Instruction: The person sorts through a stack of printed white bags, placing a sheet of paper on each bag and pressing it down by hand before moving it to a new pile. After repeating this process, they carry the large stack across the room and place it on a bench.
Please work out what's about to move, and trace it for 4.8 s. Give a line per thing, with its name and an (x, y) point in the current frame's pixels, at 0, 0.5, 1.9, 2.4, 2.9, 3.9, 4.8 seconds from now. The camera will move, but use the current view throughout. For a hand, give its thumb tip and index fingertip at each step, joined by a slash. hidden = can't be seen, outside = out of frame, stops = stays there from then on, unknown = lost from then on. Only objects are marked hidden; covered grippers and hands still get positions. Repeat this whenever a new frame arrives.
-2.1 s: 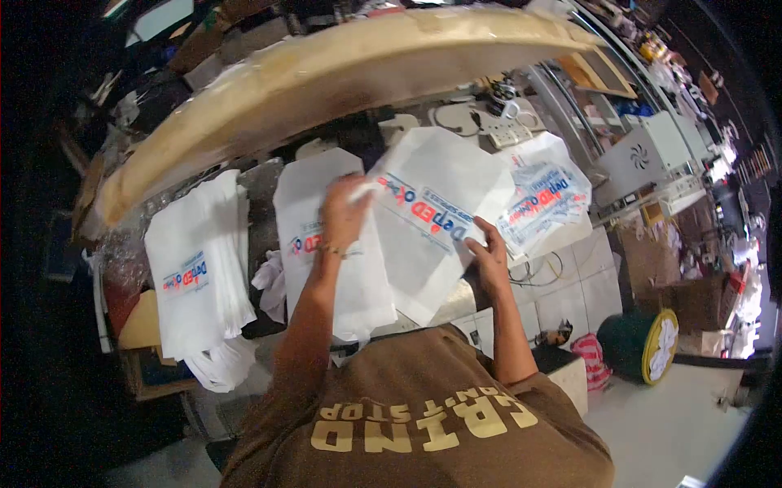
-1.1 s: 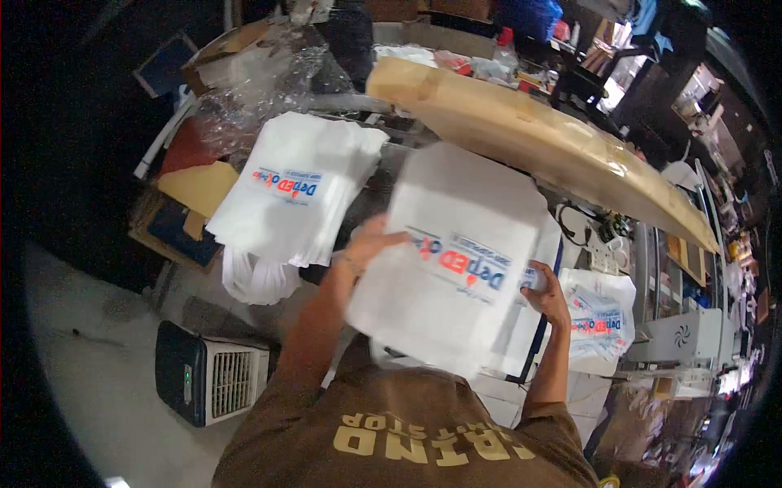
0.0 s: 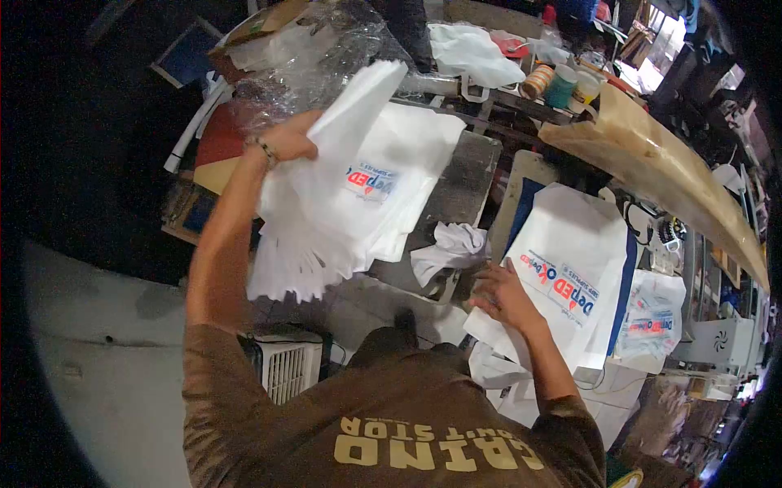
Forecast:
stack of white printed bags: (336, 165) (343, 177) (221, 148) (360, 187) (375, 198) (512, 156) (541, 247)
pile of white printed bags: (397, 189) (397, 189) (397, 189) (397, 189) (397, 189) (397, 189) (378, 186)
left hand: (313, 156)/(329, 115) (320, 178)/(333, 133) (187, 147)/(199, 107) (386, 235)/(384, 200) (332, 184)/(310, 169) (371, 214)/(360, 178) (334, 170)/(330, 158)
right hand: (472, 301)/(478, 292) (381, 254)/(380, 240) (385, 204)/(397, 177) (393, 194)/(400, 188) (391, 210)/(407, 198) (524, 301)/(588, 266) (562, 379)/(601, 360)

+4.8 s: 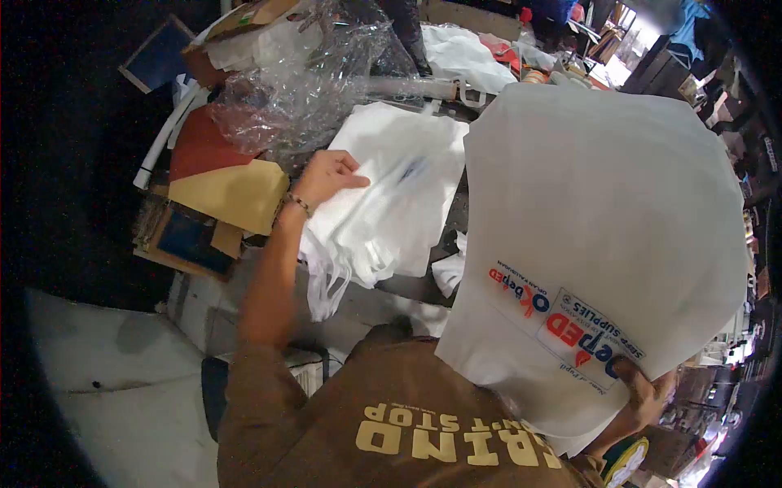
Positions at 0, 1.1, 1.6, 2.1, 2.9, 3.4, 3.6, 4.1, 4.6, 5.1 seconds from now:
stack of white printed bags: (593, 256) hidden hidden (591, 256) (501, 142) (659, 433) (640, 472) outside outside outside
pile of white printed bags: (381, 195) (377, 188) (373, 184) (381, 184) (351, 233) stops
left hand: (363, 183)/(355, 169) (366, 191)/(353, 183) (384, 198)/(381, 183) (365, 178)/(353, 169) (413, 209)/(408, 181) (624, 338)/(642, 285) (647, 393)/(668, 360) outside outside outside

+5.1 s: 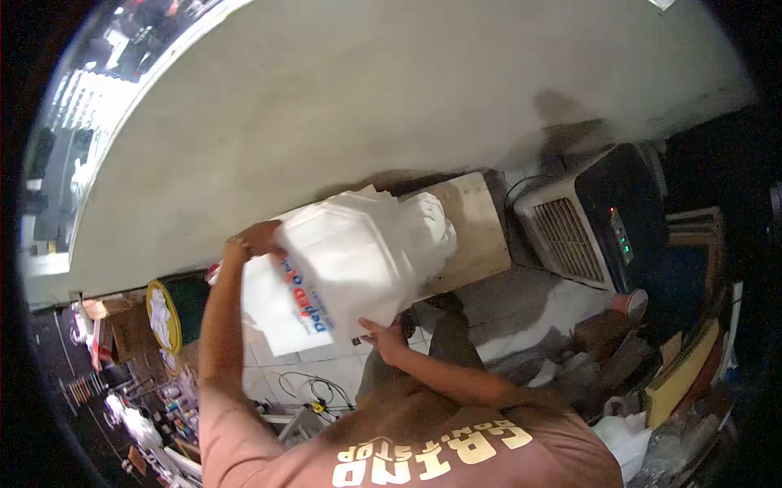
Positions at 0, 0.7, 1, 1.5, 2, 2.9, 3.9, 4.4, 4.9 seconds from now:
stack of white printed bags: (330, 274) (335, 256) (346, 248) (346, 248) (346, 248) hidden hidden hidden hidden
left hand: (282, 256)/(282, 226) (349, 284)/(320, 253) (353, 284)/(327, 257) (360, 309)/(355, 287) (440, 291)/(431, 287) (349, 447)/(356, 443) (223, 449)/(227, 446) (168, 439)/(171, 437) (150, 437)/(154, 436)
right hand: (359, 318)/(369, 310) (369, 290)/(375, 291) (370, 286)/(375, 289) (434, 307)/(436, 312) (490, 435)/(484, 419) outside outside (155, 452)/(156, 451) (157, 434)/(159, 435)

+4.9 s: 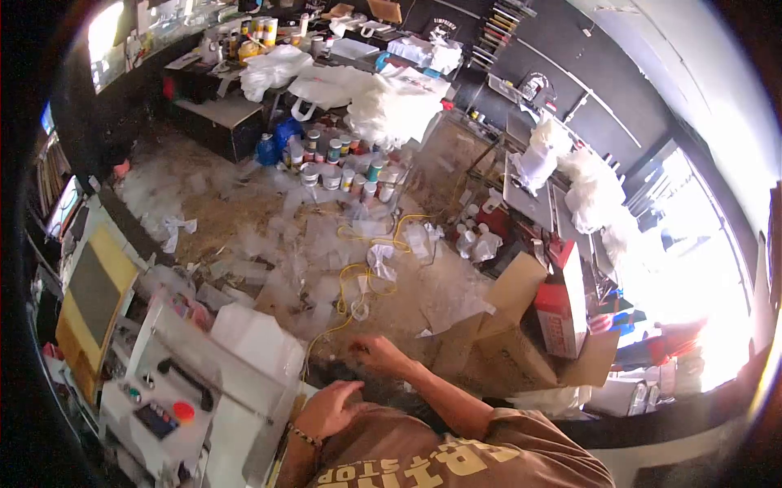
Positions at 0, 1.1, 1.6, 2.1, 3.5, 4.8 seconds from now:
left hand: (367, 402)/(361, 381) (386, 127)/(383, 126) (396, 82)/(391, 82) (402, 85)/(405, 81) (404, 87)/(406, 80) (406, 79)/(407, 79)
right hand: (356, 349)/(352, 343) (442, 100)/(442, 104) (427, 105)/(435, 104) (425, 105)/(441, 105) (435, 97)/(442, 94) (435, 99)/(441, 99)

